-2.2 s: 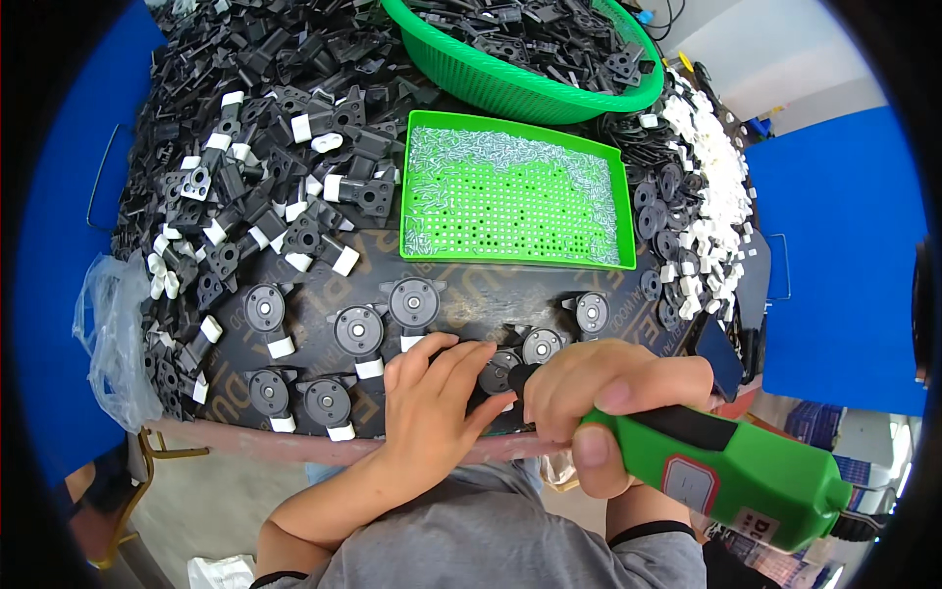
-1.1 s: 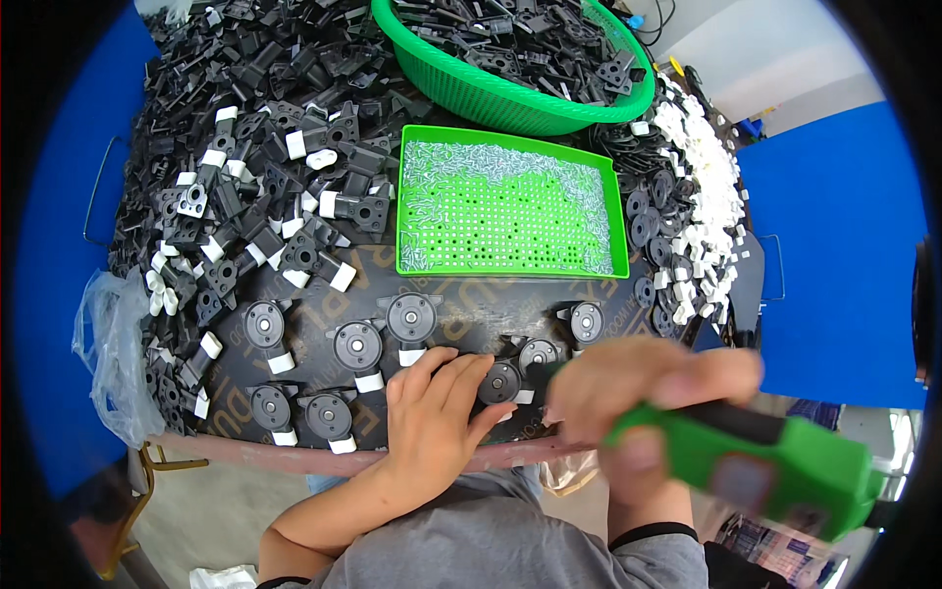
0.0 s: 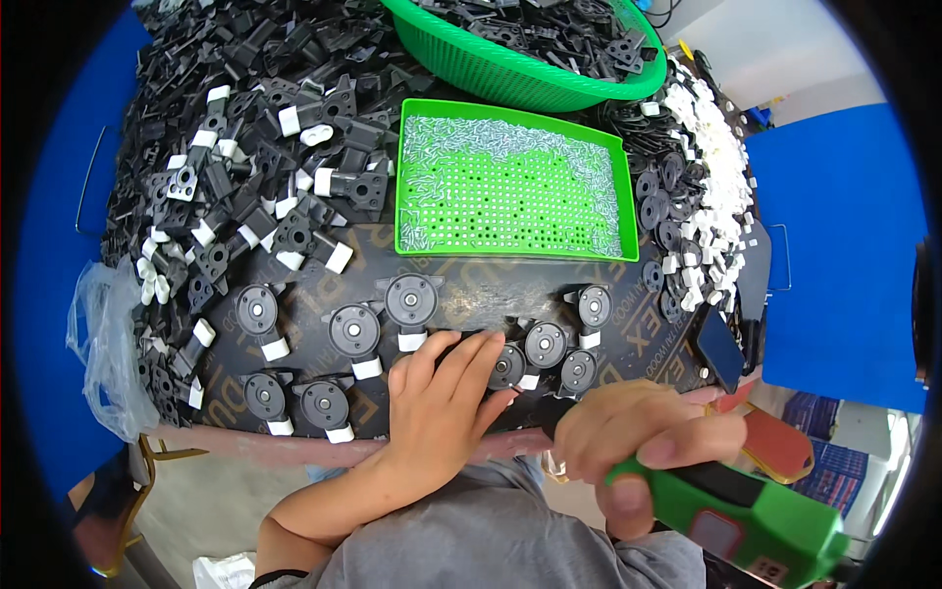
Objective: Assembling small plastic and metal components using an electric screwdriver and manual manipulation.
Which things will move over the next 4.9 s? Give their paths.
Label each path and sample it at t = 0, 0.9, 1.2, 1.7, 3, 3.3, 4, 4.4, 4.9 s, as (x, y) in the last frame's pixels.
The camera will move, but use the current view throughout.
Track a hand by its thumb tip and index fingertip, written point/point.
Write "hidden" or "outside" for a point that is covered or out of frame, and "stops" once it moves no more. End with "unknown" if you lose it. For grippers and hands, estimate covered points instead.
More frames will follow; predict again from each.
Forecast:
green electric screwdriver: (706, 508) (708, 501) (775, 275) (725, 226) (708, 399) (740, 250) (715, 240) (737, 437) (700, 431)
black round part with white tab: (503, 365) (507, 366) (522, 378) stops
black round part with white tab: (411, 299) (411, 299) (411, 299) (484, 344) stops
left hand: (507, 394)/(496, 336) (508, 396)/(497, 337) (429, 335)/(403, 274) (482, 369)/(471, 315) (491, 373)/(480, 318) (503, 379)/(482, 313) (500, 375)/(476, 312) stops
right hand: (607, 502)/(674, 450) (595, 490)/(654, 433) (708, 228)/(733, 196) (638, 183)/(665, 160) (544, 349)/(602, 311) (667, 200)/(694, 178) (637, 192)/(664, 171) (643, 418)/(690, 356) (536, 404)/(592, 359)

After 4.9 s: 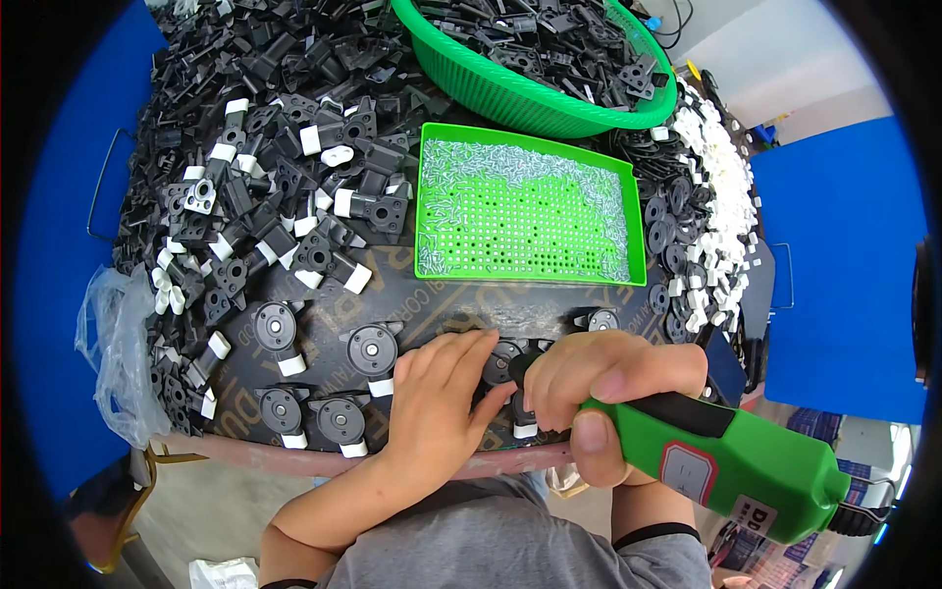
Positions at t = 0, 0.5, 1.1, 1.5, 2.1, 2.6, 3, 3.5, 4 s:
green electric screwdriver: (699, 449) (695, 414) (744, 270) (724, 245) (725, 444) (700, 443) (682, 446) (736, 271) (719, 261)
black round part with white tab: (502, 364) (499, 362) (524, 381) stops
black round part with white tab: (372, 349) (372, 349) (390, 347) (480, 371) stops
left hand: (505, 391)/(489, 336) (499, 390)/(489, 336) (403, 377)/(392, 318) (491, 401)/(482, 345) (493, 395)/(481, 344) (492, 394)/(484, 345) (488, 393)/(484, 345) (505, 395)/(482, 332) (492, 398)/(477, 342)
right hand: (550, 425)/(603, 385) (526, 374)/(578, 337) (682, 221)/(712, 196) (651, 202)/(676, 183) (611, 417)/(671, 352) (549, 403)/(609, 361) (511, 396)/(546, 374) (676, 231)/(702, 207) (650, 212)/(676, 194)

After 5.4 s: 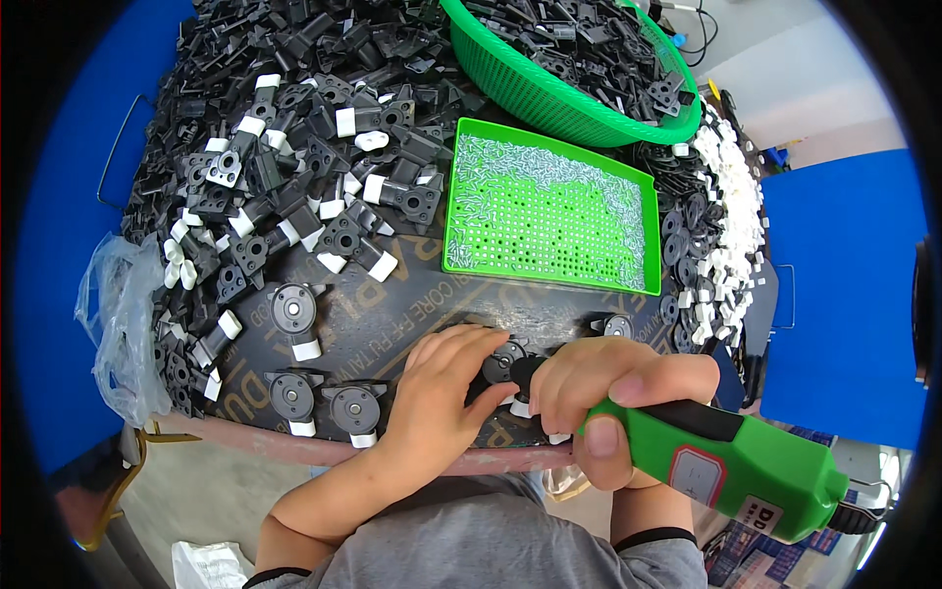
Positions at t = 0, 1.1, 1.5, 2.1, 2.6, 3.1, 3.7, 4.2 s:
green electric screwdriver: (695, 454) (737, 429) (742, 452) (717, 464) (690, 467) (779, 341) (739, 266) (770, 422)
black round part with white tab: (503, 362) (503, 360) (508, 361) (504, 364) (505, 362) (527, 368) stops
black round part with white tab: (355, 409) (355, 409) (355, 409) (355, 409) (355, 409) (367, 411) (379, 413) (469, 387)
left hand: (507, 389)/(500, 335) (508, 391)/(503, 330) (503, 386)/(505, 369) (501, 394)/(506, 336) (507, 389)/(506, 337) (386, 440)/(376, 370) (384, 414)/(388, 381) (478, 405)/(470, 365)
right hand: (573, 436)/(634, 385) (684, 442)/(714, 379) (687, 484)/(723, 413) (595, 454)/(653, 405) (556, 433)/(608, 403) (751, 303)/(769, 266) (680, 221)/(701, 202) (734, 396)/(772, 352)

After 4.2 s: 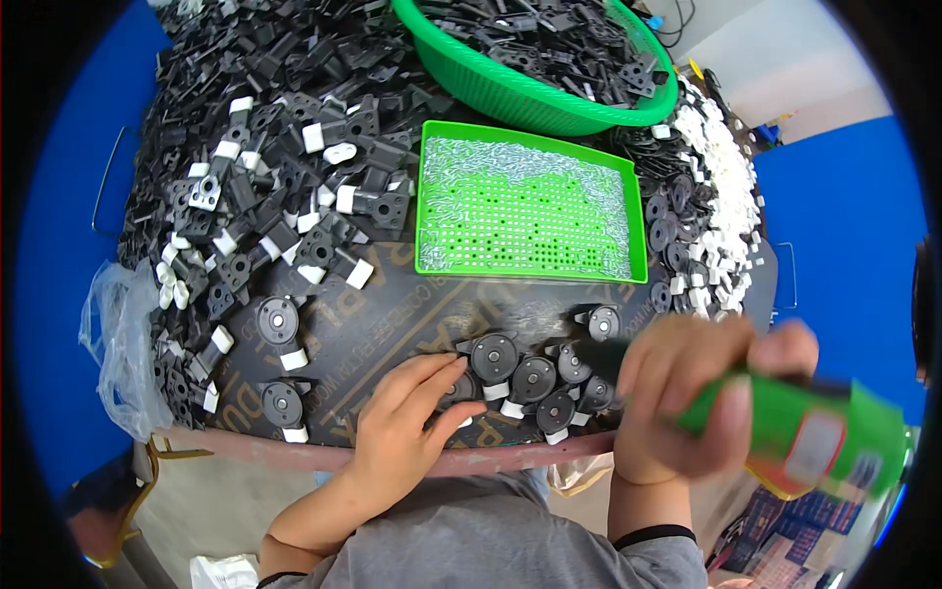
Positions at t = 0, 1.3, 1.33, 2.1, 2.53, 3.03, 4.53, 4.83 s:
green electric screwdriver: (765, 420) (768, 372) (757, 334) (724, 349) (724, 354) (662, 552) (744, 392) (673, 551)
green rectangular screw tray: (530, 203) (530, 203) (530, 203) (533, 256) (536, 260) (522, 260) stops
black round part with white tab: (458, 387) (463, 396) (466, 395) (468, 396) (470, 402) (489, 408) stops
left hand: (470, 405)/(459, 365) (486, 409)/(470, 365) (491, 411)/(475, 365) (489, 416)/(477, 369) (484, 427)/(470, 372) (498, 427)/(490, 376) stops
right hand: (723, 392)/(766, 340) (689, 360)/(742, 303) (686, 310)/(730, 268) (644, 312)/(680, 274) (643, 311)/(679, 276) (543, 530)/(602, 500) (686, 361)/(722, 322) (569, 542)/(632, 512)

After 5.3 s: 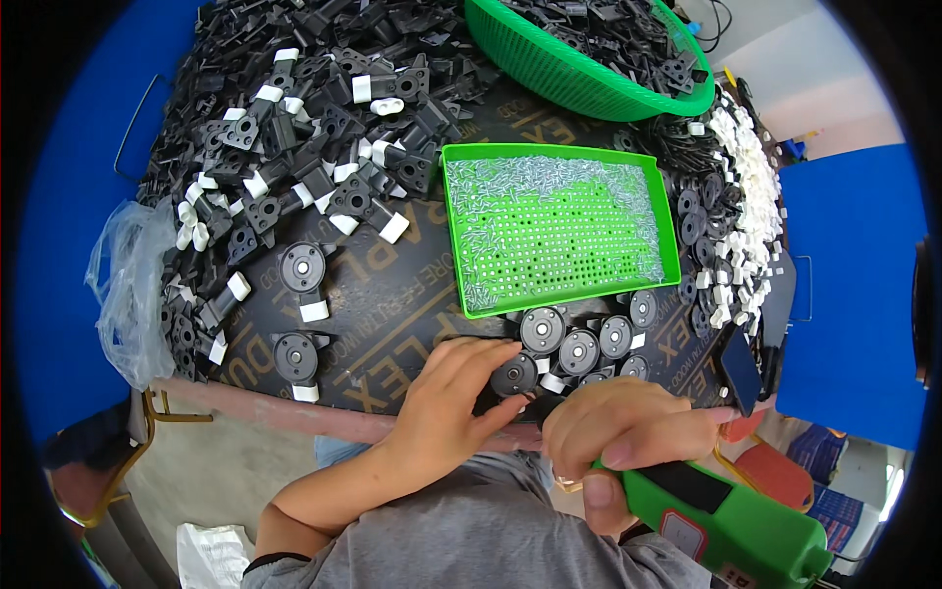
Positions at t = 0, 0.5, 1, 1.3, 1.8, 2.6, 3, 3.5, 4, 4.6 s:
green electric screwdriver: (699, 512) (739, 502) (762, 311) (745, 301) (734, 487) (670, 500) (742, 320) (733, 309) (665, 533) (642, 518)
black round part with white tab: (296, 356) (296, 356) (346, 366) (457, 382) (474, 383) stops
left hand: (516, 400)/(517, 343) (512, 409)/(503, 344) (358, 393)/(337, 346) (469, 412)/(457, 359) (493, 408)/(481, 355) (497, 406)/(489, 356) (500, 413)/(485, 359) (498, 415)/(483, 357) (487, 408)/(478, 352) (486, 409)/(480, 351)
right hand: (563, 481)/(609, 453) (653, 504)/(720, 427) (701, 271)/(729, 231) (678, 257)/(708, 224) (644, 486)/(723, 434) (525, 465)/(595, 425) (665, 274)/(712, 242) (651, 260)/(692, 227) (549, 509)/(623, 468) (527, 498)/(588, 463)

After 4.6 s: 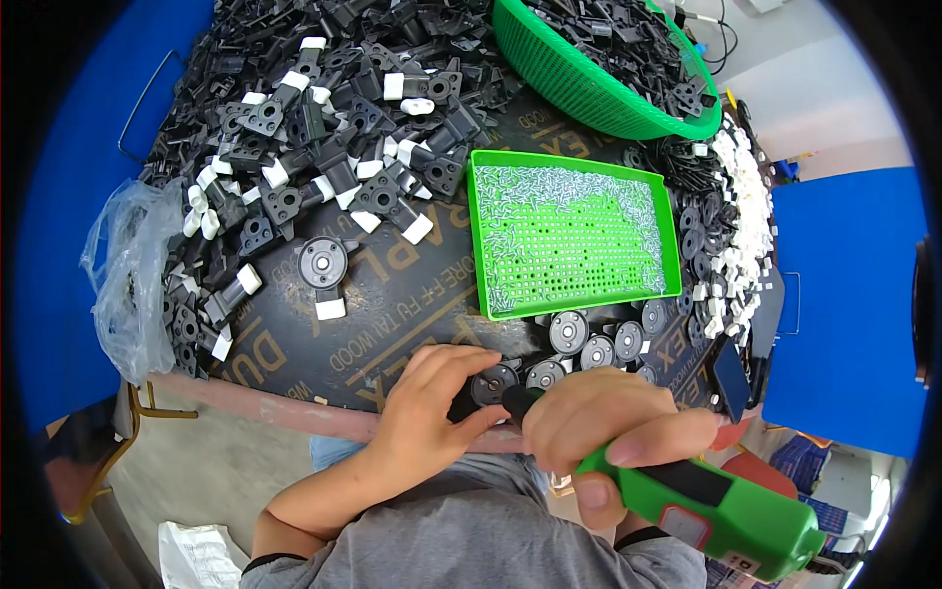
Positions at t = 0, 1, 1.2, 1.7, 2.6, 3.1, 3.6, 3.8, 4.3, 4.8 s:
green electric screwdriver: (680, 498) (713, 500) (700, 501) (679, 519) (742, 336) (682, 530) (682, 520) (715, 510) (753, 304) (757, 307)
black round part with white tab: (322, 262) (322, 262) (322, 262) (322, 262) (322, 262) (322, 262) (322, 262) (322, 262) (359, 292) (463, 364)
left hand: (497, 411)/(496, 354) (491, 401)/(490, 384) (501, 408)/(493, 361) (491, 411)/(495, 360) (509, 411)/(492, 354) (503, 410)/(500, 354) (504, 409)/(500, 351) (502, 408)/(496, 347) (364, 322)/(349, 279) (466, 393)/(460, 337)
right hand: (569, 490)/(634, 450) (616, 520)/(686, 473) (601, 510)/(673, 469) (533, 492)/(584, 465) (691, 299)/(719, 262) (572, 523)/(643, 499) (551, 497)/(607, 473) (633, 518)/(702, 473) (689, 258)/(716, 232) (696, 264)/(725, 241)

